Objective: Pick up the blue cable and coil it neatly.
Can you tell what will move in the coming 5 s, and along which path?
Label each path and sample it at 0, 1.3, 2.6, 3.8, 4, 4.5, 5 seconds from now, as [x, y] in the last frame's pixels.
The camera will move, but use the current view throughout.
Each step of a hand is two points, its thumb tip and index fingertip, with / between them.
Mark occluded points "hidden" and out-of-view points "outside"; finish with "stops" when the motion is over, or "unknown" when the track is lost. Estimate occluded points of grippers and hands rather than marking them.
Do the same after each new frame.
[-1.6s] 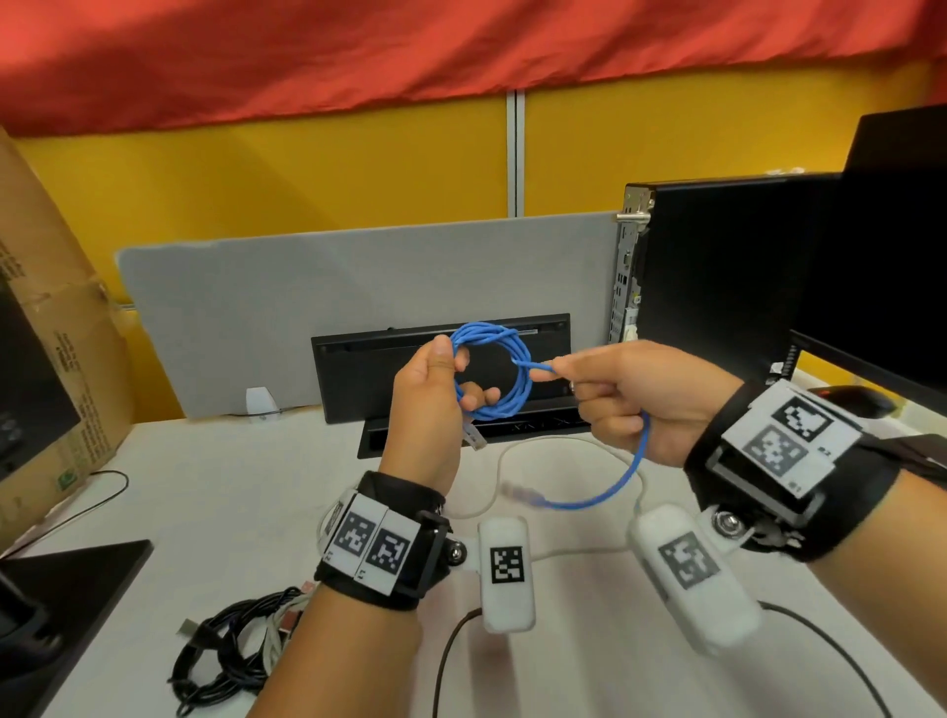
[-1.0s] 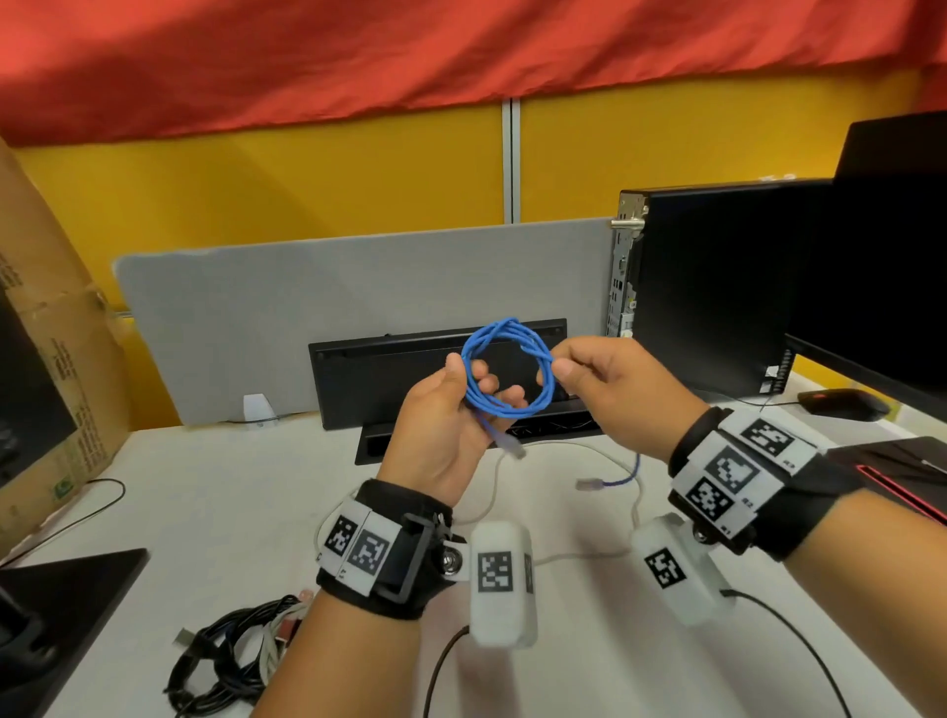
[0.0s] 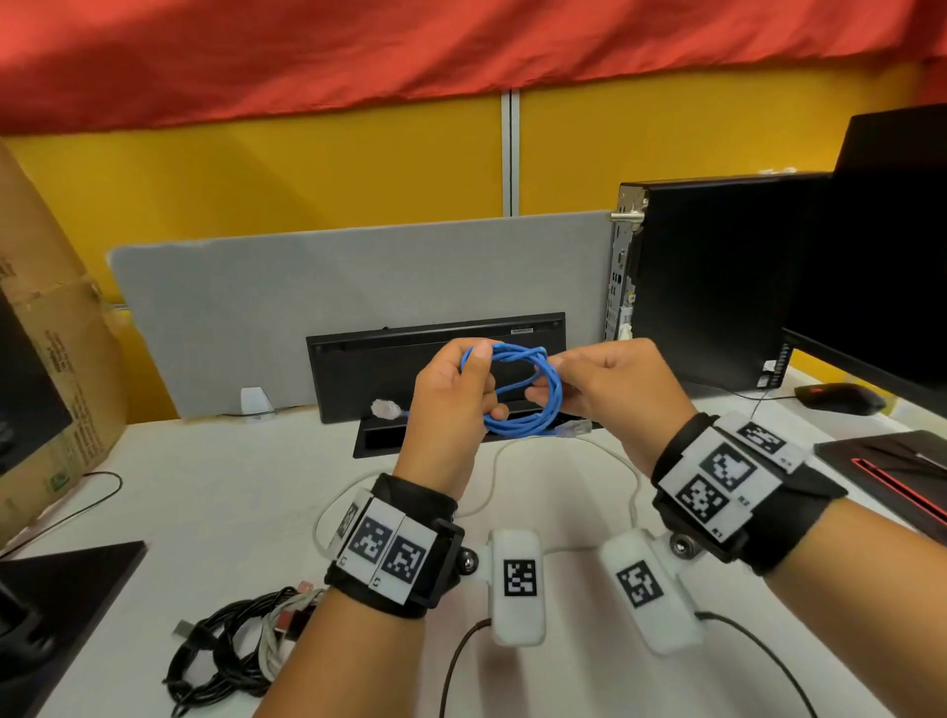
blue ethernet cable: [516, 389] [494, 380] [516, 391] [534, 359] [532, 355] [539, 365] [538, 363]
left hand: [484, 346]/[508, 352] [460, 336]/[485, 341] [458, 348]/[481, 356] [491, 362]/[506, 364] [491, 363]/[507, 365] [502, 371]/[512, 374] [500, 373]/[509, 372]
right hand: [550, 368]/[536, 373] [537, 388]/[540, 409] [533, 407]/[552, 431] [537, 366]/[537, 356] [543, 349]/[533, 348] [546, 367]/[520, 351] [524, 396]/[532, 391]

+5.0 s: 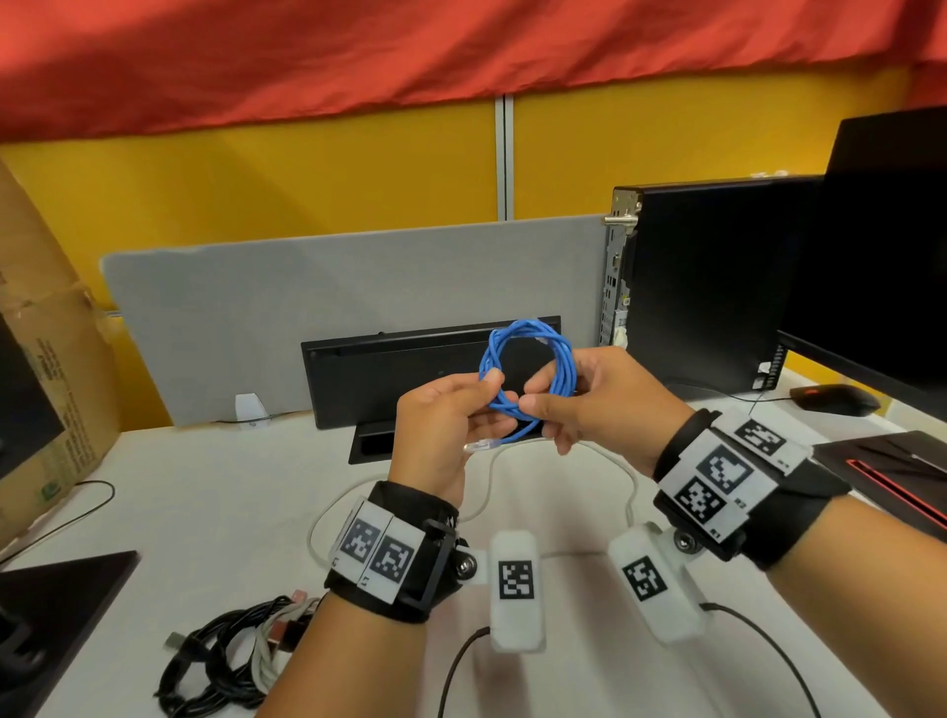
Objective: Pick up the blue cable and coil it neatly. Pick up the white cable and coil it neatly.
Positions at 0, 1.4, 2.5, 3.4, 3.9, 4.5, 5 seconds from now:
blue ethernet cable: [528, 370] [411, 709] outside stops
white USB cable: [511, 449] [497, 505] [580, 424] [542, 321] [521, 373] [609, 347] [584, 418]
left hand: [494, 378]/[503, 377] [402, 585]/[373, 580] [543, 417]/[543, 449] [331, 303]/[346, 324] [371, 287]/[322, 241] [468, 427]/[473, 407] [606, 481]/[660, 442]
right hand: [518, 401]/[527, 396] [578, 550]/[581, 529] [591, 407]/[600, 430] [711, 338]/[740, 378] [659, 448]/[693, 494] [750, 240]/[750, 301] [677, 357]/[680, 393]

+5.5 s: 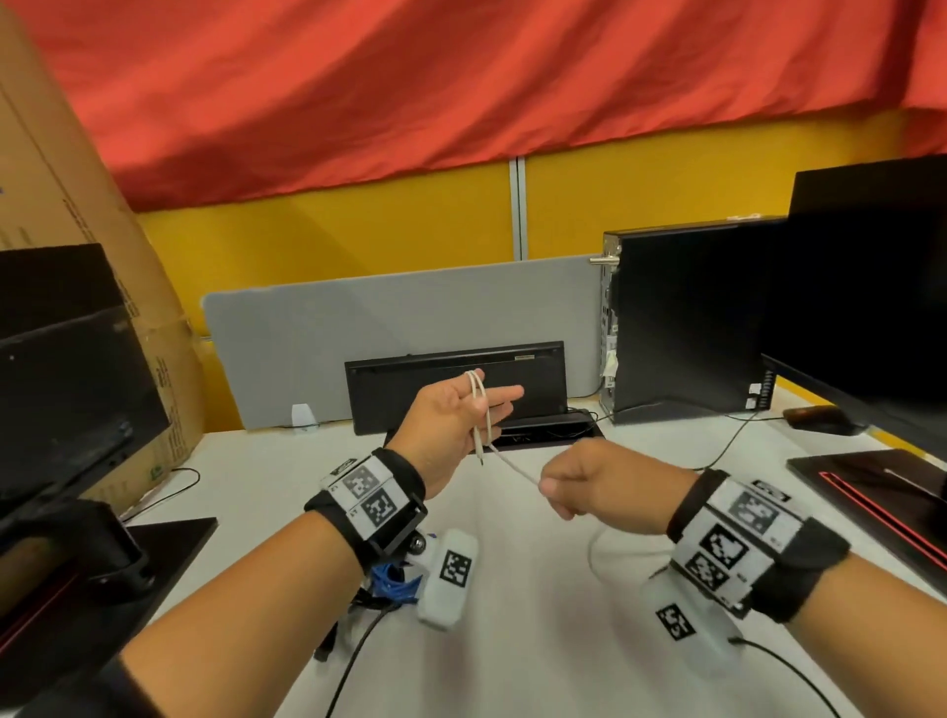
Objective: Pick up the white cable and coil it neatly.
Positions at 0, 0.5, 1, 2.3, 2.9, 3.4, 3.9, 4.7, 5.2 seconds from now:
white USB cable: [482, 415] [538, 435] [503, 420] [533, 462] [524, 477] [529, 487] [513, 494] [482, 491] [508, 468]
left hand: [487, 393]/[511, 374] [541, 437]/[577, 453] [511, 386]/[532, 372] [510, 421]/[548, 435] [506, 433]/[504, 472] [520, 442]/[518, 485] [496, 447]/[498, 482] [464, 447]/[476, 479] [478, 438]/[490, 449]
right hand: [534, 483]/[568, 517] [551, 372]/[567, 407] [522, 461]/[537, 505] [555, 440]/[548, 450] [526, 477]/[500, 462] [528, 466]/[537, 486] [525, 453]/[538, 464] [563, 442]/[546, 445] [540, 450]/[531, 453]

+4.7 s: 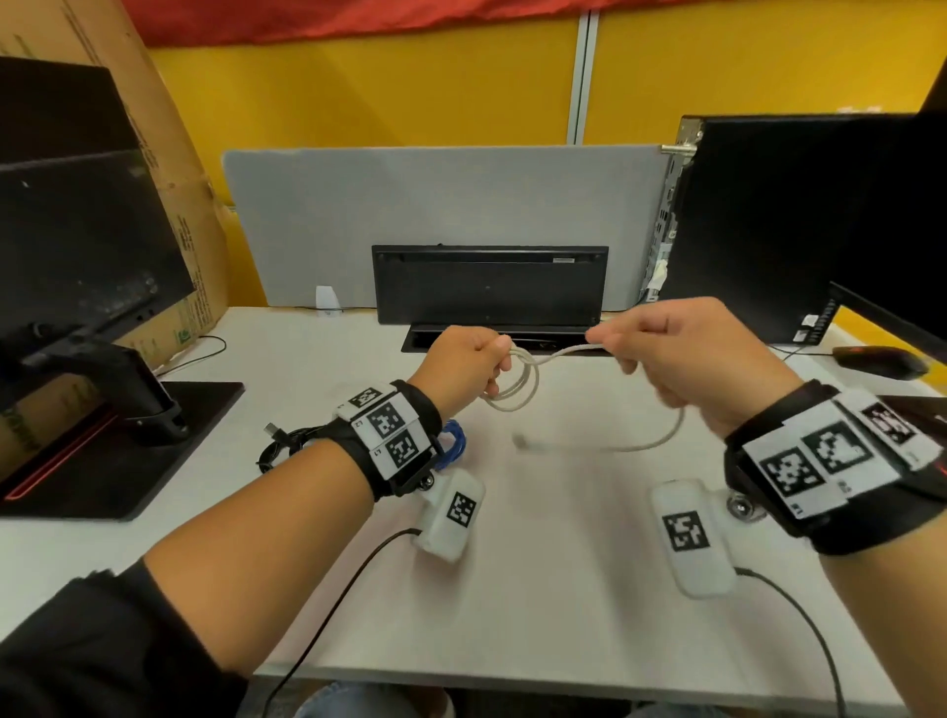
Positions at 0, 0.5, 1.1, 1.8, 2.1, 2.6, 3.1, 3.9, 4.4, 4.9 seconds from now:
white USB cable: [513, 379] [545, 358] [553, 346] [536, 340] [541, 337] [565, 352] [552, 371] [566, 346] [585, 355] [568, 343]
left hand: [498, 334]/[507, 367] [516, 324]/[530, 334] [516, 312]/[538, 335] [498, 308]/[516, 330] [501, 308]/[520, 325] [534, 327]/[541, 349] [543, 317]/[553, 356] [536, 300]/[561, 307] [556, 331]/[579, 346] [542, 331]/[561, 336]
right hand: [611, 336]/[591, 336] [581, 344]/[570, 347] [563, 342]/[546, 367] [579, 374]/[564, 360] [612, 331]/[582, 329] [587, 332]/[576, 358] [578, 348]/[581, 380] [593, 348]/[574, 343] [610, 341]/[607, 314] [611, 353]/[602, 344]

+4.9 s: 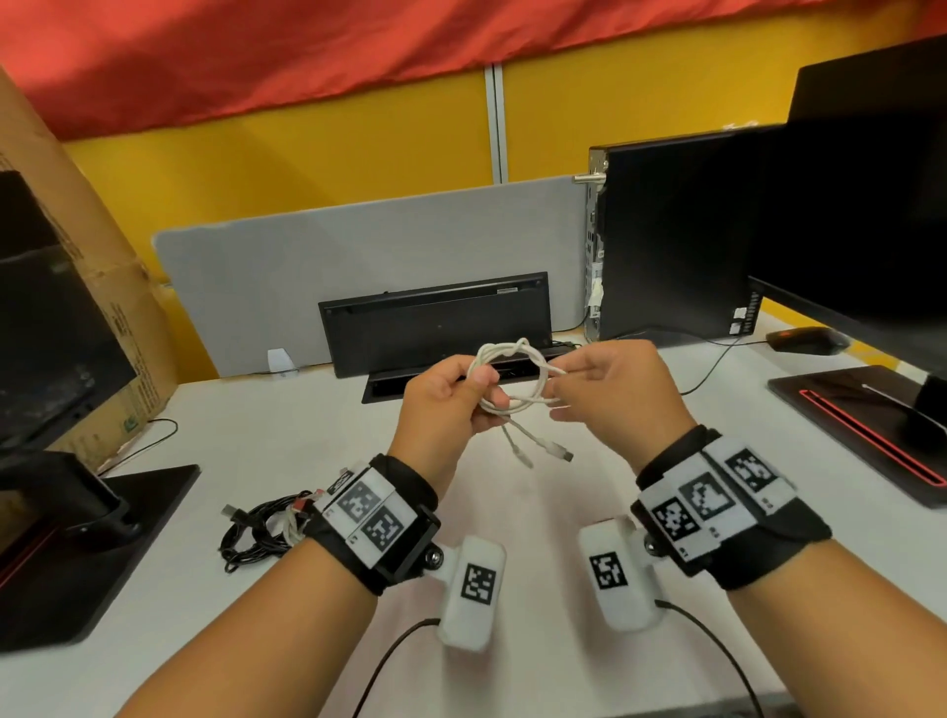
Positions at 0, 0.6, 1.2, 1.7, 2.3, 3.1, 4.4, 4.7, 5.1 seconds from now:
white USB cable: [511, 378] [486, 382] [498, 364] [506, 364] [522, 393] [529, 412] [515, 371] [519, 377] [539, 382]
left hand: [484, 370]/[504, 372] [463, 375]/[479, 379] [481, 375]/[498, 384] [496, 379]/[510, 382] [520, 408]/[496, 375] [505, 394]/[508, 365] [498, 379]/[491, 358] [501, 387]/[502, 367] [513, 386]/[515, 367]
right hand: [551, 381]/[541, 375] [564, 370]/[560, 386] [543, 381]/[534, 379] [515, 370]/[514, 363] [522, 410]/[502, 381] [525, 381]/[531, 389] [542, 352]/[526, 346] [537, 365]/[529, 336] [543, 365]/[532, 337]

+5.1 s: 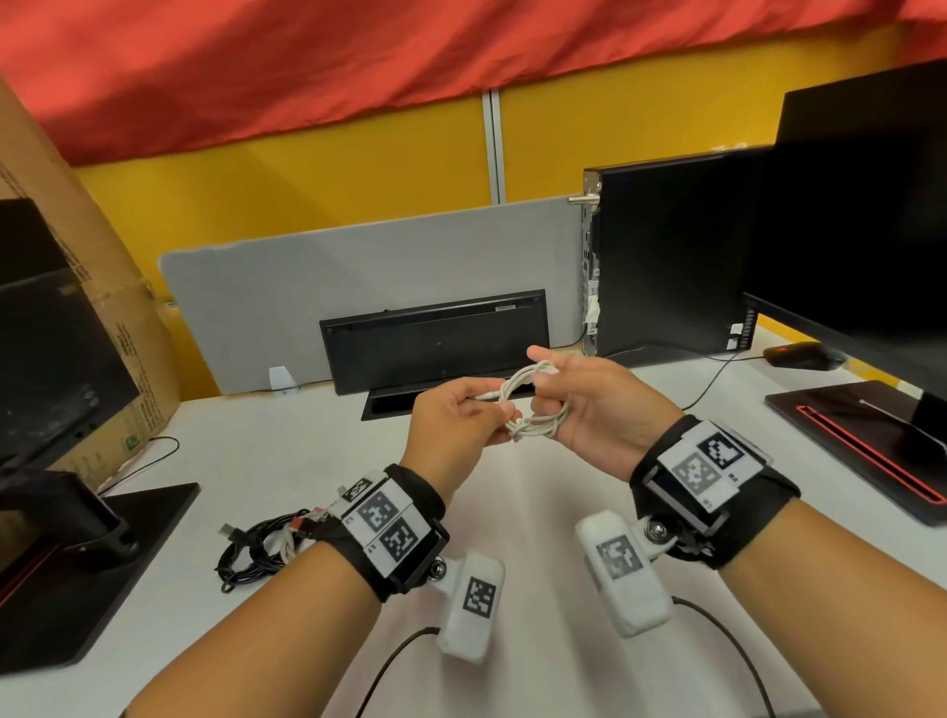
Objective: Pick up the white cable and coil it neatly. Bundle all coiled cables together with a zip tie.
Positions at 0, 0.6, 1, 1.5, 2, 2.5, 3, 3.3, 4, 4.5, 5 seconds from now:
white USB cable: [533, 400] [502, 395] [516, 401] [501, 406] [480, 400] [488, 414] [483, 425] [447, 426] [461, 381] [484, 462] [510, 465]
black zip tie: [707, 386] [707, 386] [707, 386] [707, 386] [638, 393] [643, 401] [574, 336] [579, 283] [532, 326] [455, 415] [471, 432]
left hand: [508, 404]/[509, 385] [479, 392]/[463, 363] [497, 417]/[500, 411] [474, 390]/[495, 420] [464, 394]/[492, 412] [461, 400]/[490, 411] [459, 421]/[473, 423] [429, 428]/[439, 422] [443, 384]/[457, 376] [442, 386]/[446, 346] [479, 401]/[483, 396]
right hand: [536, 384]/[526, 355] [549, 398]/[540, 404] [558, 379]/[540, 376] [535, 413]/[529, 404] [649, 390]/[658, 395] [670, 405]/[667, 402] [590, 291]/[595, 314] [589, 255]/[571, 277] [538, 325]/[519, 343] [511, 374]/[490, 392] [500, 363]/[473, 371]

